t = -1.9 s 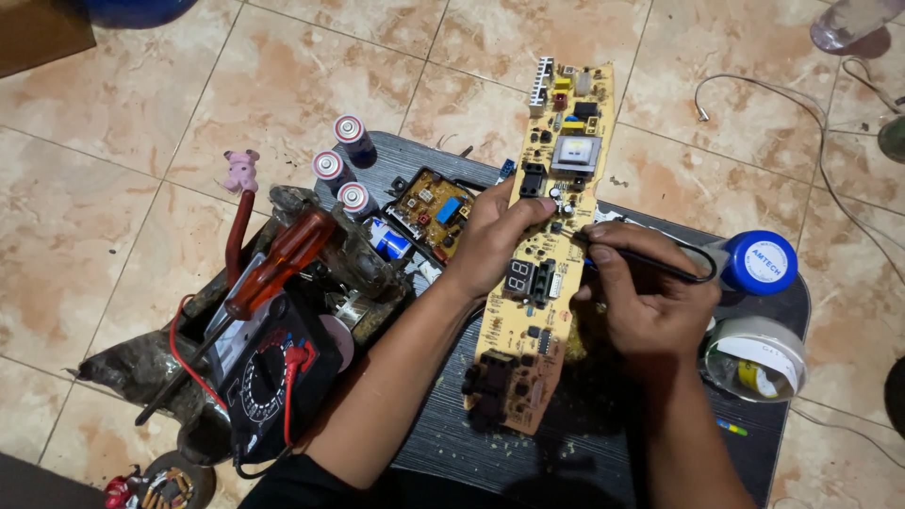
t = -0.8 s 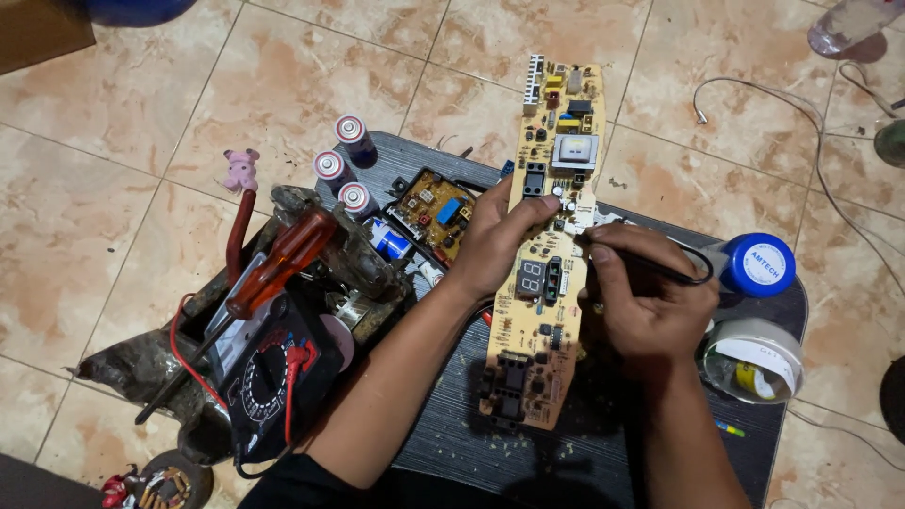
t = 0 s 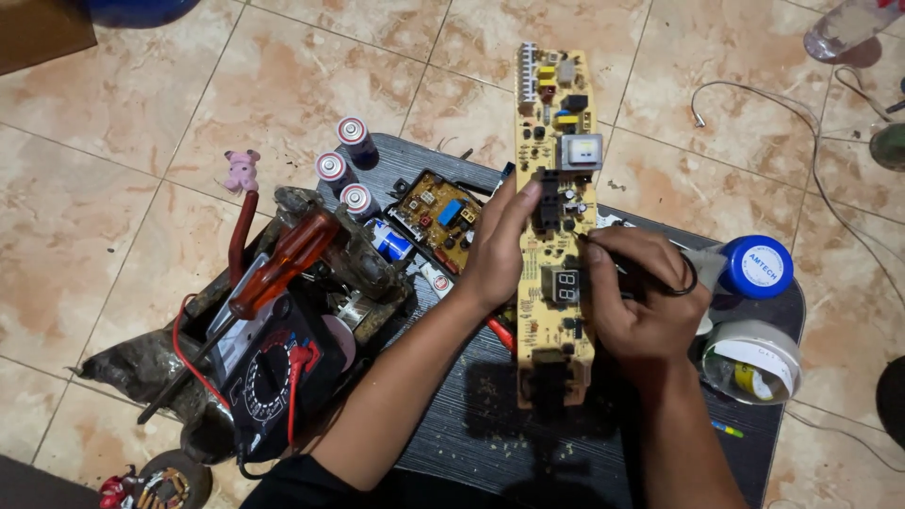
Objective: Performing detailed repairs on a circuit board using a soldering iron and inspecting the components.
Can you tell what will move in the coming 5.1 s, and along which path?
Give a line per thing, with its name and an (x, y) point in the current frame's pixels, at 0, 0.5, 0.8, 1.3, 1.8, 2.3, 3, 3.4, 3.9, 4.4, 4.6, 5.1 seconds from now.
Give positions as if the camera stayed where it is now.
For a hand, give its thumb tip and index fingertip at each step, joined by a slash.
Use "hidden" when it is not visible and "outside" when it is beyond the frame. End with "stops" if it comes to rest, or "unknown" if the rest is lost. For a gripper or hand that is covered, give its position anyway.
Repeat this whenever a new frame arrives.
long yellow circuit board with digit display: (556, 230) (577, 219) (654, 241) (546, 246) (548, 264) stops
black tweezers: (641, 270) (678, 246) (680, 255) (685, 273) (648, 283) (641, 286) (639, 275) (654, 282) (626, 282) (625, 273) (632, 269) (648, 275)
left hand: (521, 200)/(531, 172) (581, 223)/(573, 136) (652, 315)/(648, 158) (525, 196)/(603, 214) (504, 207)/(517, 241) (540, 210)/(561, 209) (552, 218)/(564, 207) (540, 206)/(564, 209) (557, 208)/(583, 206) (563, 214)/(571, 198) (559, 213)/(577, 202) (545, 206)/(559, 200)
right hand: (591, 243)/(589, 240) (639, 235)/(634, 229) (630, 242)/(623, 235) (650, 272)/(639, 247) (601, 273)/(599, 255) (590, 269)/(591, 256) (592, 266)/(586, 255) (596, 268)/(596, 257) (583, 255)/(584, 245) (584, 258)/(581, 245) (591, 261)/(586, 248) (602, 263)/(596, 248)

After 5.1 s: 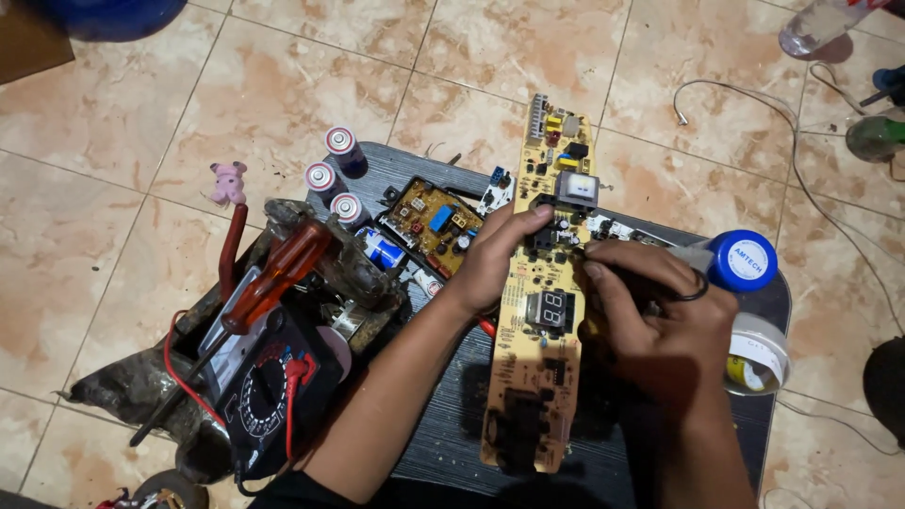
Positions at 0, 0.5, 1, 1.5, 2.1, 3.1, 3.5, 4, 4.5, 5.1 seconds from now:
black tweezers: (645, 277) (635, 270) (643, 271) (635, 276) (636, 267) (625, 286) (626, 272) (651, 270) (642, 272) (652, 273)
left hand: (539, 212)/(552, 204) (547, 217)/(550, 205) (547, 218)/(557, 211) (552, 213)/(570, 197) (547, 218)/(543, 202) (553, 216)/(569, 215) (557, 222)/(578, 218) (530, 211)/(553, 204) (531, 219)/(555, 216) (539, 214)/(551, 207)

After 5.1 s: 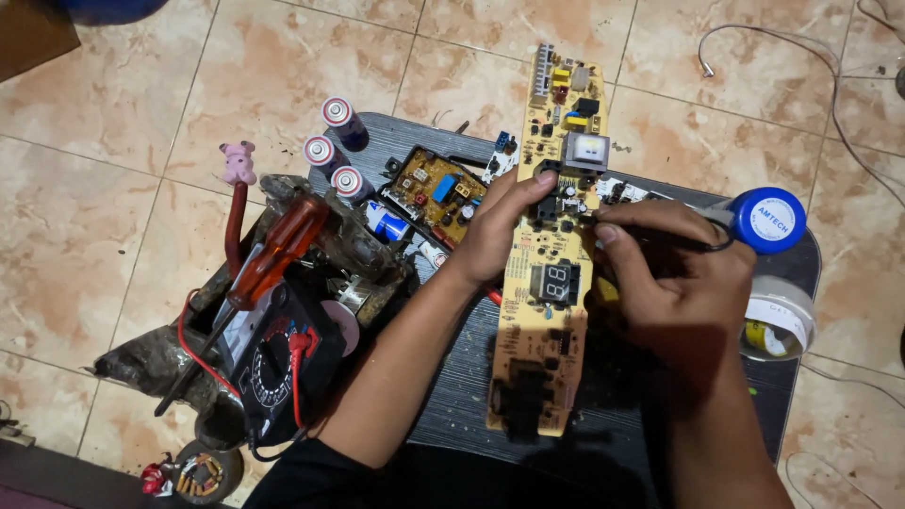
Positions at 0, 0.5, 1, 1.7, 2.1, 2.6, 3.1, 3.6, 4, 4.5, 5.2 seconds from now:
black tweezers: (659, 235) (639, 237) (645, 235) (658, 227) (654, 227) (664, 237) (647, 232) (646, 223) (652, 219) (651, 232) (655, 232)
left hand: (541, 178)/(557, 171) (561, 187)/(578, 170) (565, 194)/(558, 173) (574, 195)/(568, 174) (576, 195)/(590, 180) (548, 173)/(566, 172) (560, 179)/(563, 166) (565, 187)/(534, 165) (564, 188)/(576, 180) (557, 182)/(547, 165) (561, 184)/(539, 163)

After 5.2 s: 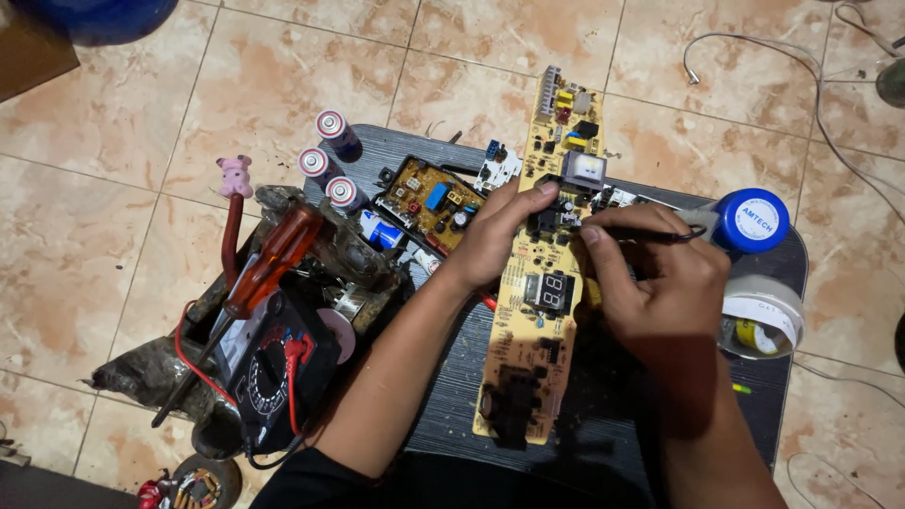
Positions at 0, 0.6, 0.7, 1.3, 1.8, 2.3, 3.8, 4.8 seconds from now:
left hand: (550, 189)/(530, 170) (550, 188)/(522, 172) (551, 188)/(521, 172) (536, 183)/(549, 172) (544, 187)/(547, 173) (546, 190)/(533, 171) (546, 192)/(539, 173) (527, 185)/(548, 175)

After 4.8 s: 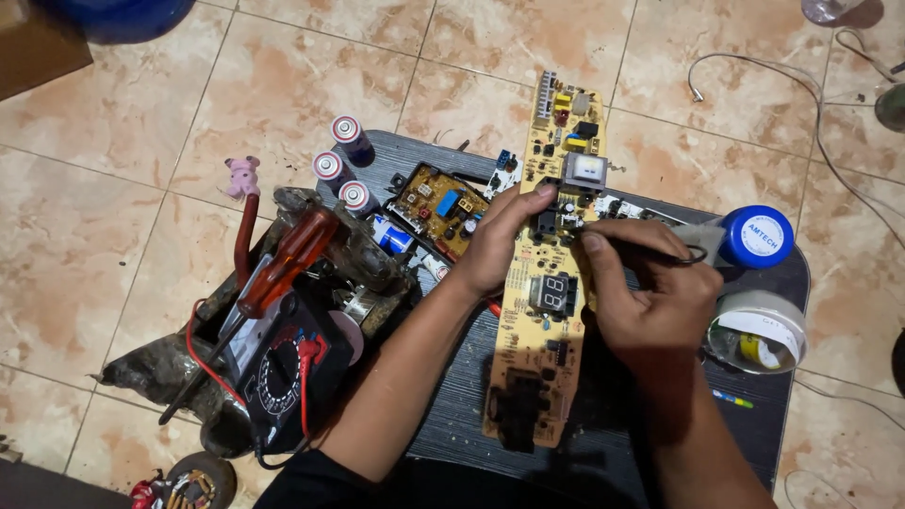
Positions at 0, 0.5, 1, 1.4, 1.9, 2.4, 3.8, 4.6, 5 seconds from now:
left hand: (540, 195)/(559, 185) (560, 202)/(549, 184) (558, 196)/(571, 185) (565, 200)/(562, 187) (557, 198)/(564, 187) (560, 197)/(562, 186) (523, 189)/(545, 180) (523, 196)/(549, 191) (524, 201)/(550, 193)

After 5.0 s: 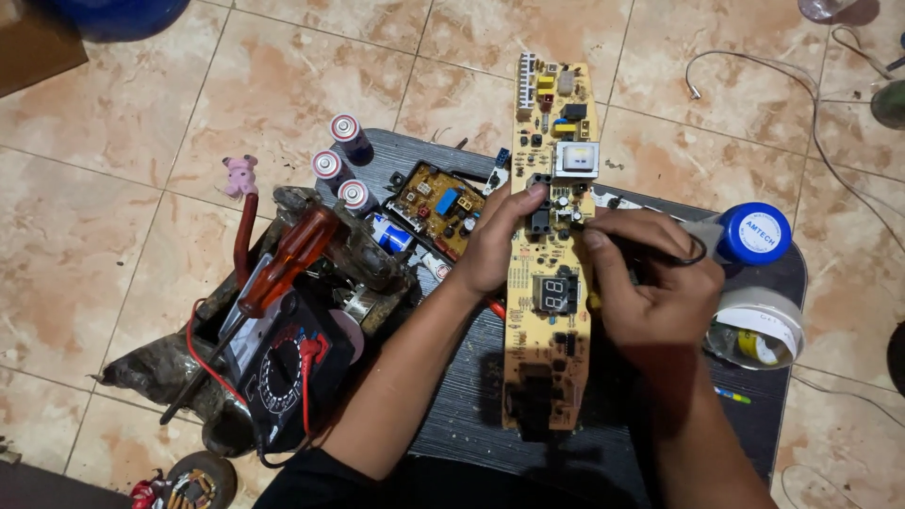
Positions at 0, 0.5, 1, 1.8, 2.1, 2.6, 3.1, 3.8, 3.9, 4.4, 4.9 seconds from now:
black tweezers: (643, 247) (637, 242) (636, 233) (645, 243) (641, 246) (637, 248) (628, 258) (639, 253) (640, 251) (654, 252) (649, 258)
left hand: (524, 199)/(549, 192) (519, 201)/(543, 185) (525, 203)/(550, 190) (529, 199)/(553, 197) (534, 197)/(557, 197) (541, 197)/(562, 200) (546, 205)/(566, 198) (553, 205)/(572, 202) (555, 201)/(576, 202) (537, 193)/(556, 206) (541, 199)/(555, 214)

